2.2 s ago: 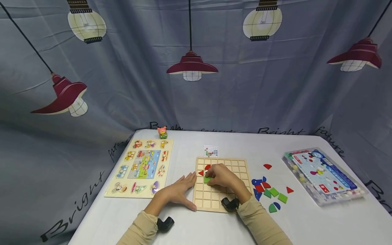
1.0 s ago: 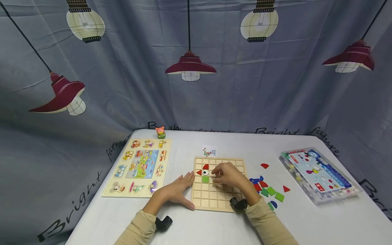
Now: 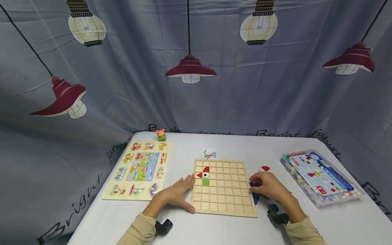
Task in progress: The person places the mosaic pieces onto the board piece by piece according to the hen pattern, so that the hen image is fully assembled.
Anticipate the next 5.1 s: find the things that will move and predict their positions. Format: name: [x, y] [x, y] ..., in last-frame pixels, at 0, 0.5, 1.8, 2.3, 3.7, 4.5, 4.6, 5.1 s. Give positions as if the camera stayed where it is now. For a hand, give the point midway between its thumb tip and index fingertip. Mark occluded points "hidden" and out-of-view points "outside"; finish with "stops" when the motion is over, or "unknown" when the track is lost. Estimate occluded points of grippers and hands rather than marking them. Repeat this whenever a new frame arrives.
light green square tile: [273, 193] [273, 193] [273, 193] [273, 193] [274, 189] [271, 184] [270, 184] [255, 181]
right hand: [254, 186] [267, 188] [271, 191] [276, 193] [275, 192] [274, 188] [273, 187] [258, 184]

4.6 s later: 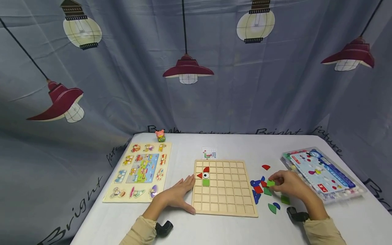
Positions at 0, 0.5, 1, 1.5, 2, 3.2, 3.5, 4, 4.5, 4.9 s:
light green square tile: [271, 183] [255, 180] [234, 180] [216, 182] [207, 188] stops
right hand: [273, 186] [258, 183] [237, 182] [219, 185] [210, 191] [209, 192] [209, 192] [219, 187] [235, 190] [245, 191]

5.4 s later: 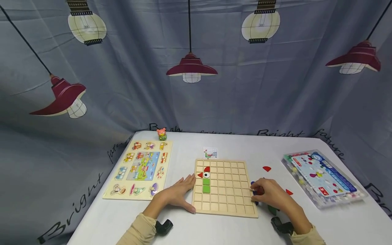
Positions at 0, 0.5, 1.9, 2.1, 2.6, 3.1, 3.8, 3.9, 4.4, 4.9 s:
dark green quarter-circle tile: [273, 210] [273, 210] [272, 210] [272, 209] [271, 205] [260, 201] [238, 197] [233, 196] [214, 195] [207, 199]
right hand: [256, 196] [270, 210] [275, 213] [275, 213] [274, 209] [263, 205] [240, 199] [235, 198] [216, 197] [209, 202]

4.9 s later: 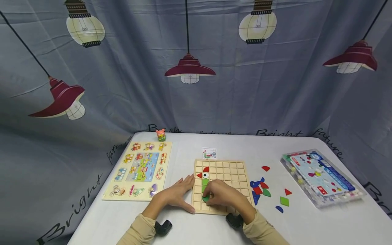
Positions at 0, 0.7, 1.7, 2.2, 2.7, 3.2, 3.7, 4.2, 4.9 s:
right hand: [208, 202] [208, 200] [211, 196] [224, 195] [241, 196] [262, 199] [282, 200] [285, 202] [287, 203]

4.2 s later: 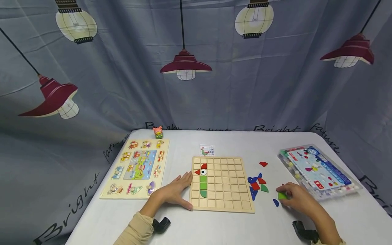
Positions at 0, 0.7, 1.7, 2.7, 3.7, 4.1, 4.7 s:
light green square tile: [282, 196] [282, 196] [271, 193] [219, 190] [211, 194] stops
right hand: [282, 198] [284, 199] [273, 195] [222, 192] [213, 197] [213, 197] [216, 196]

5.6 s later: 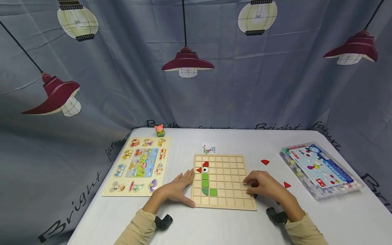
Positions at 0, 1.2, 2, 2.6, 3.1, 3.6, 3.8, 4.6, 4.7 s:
red triangle tile: [287, 185] [287, 185] [285, 187] [277, 186] [266, 184] [250, 188] [243, 190] [215, 200] [215, 200]
right hand: [250, 188] [289, 187] [287, 189] [279, 189] [269, 187] [252, 190] [244, 191] [216, 200] [215, 201]

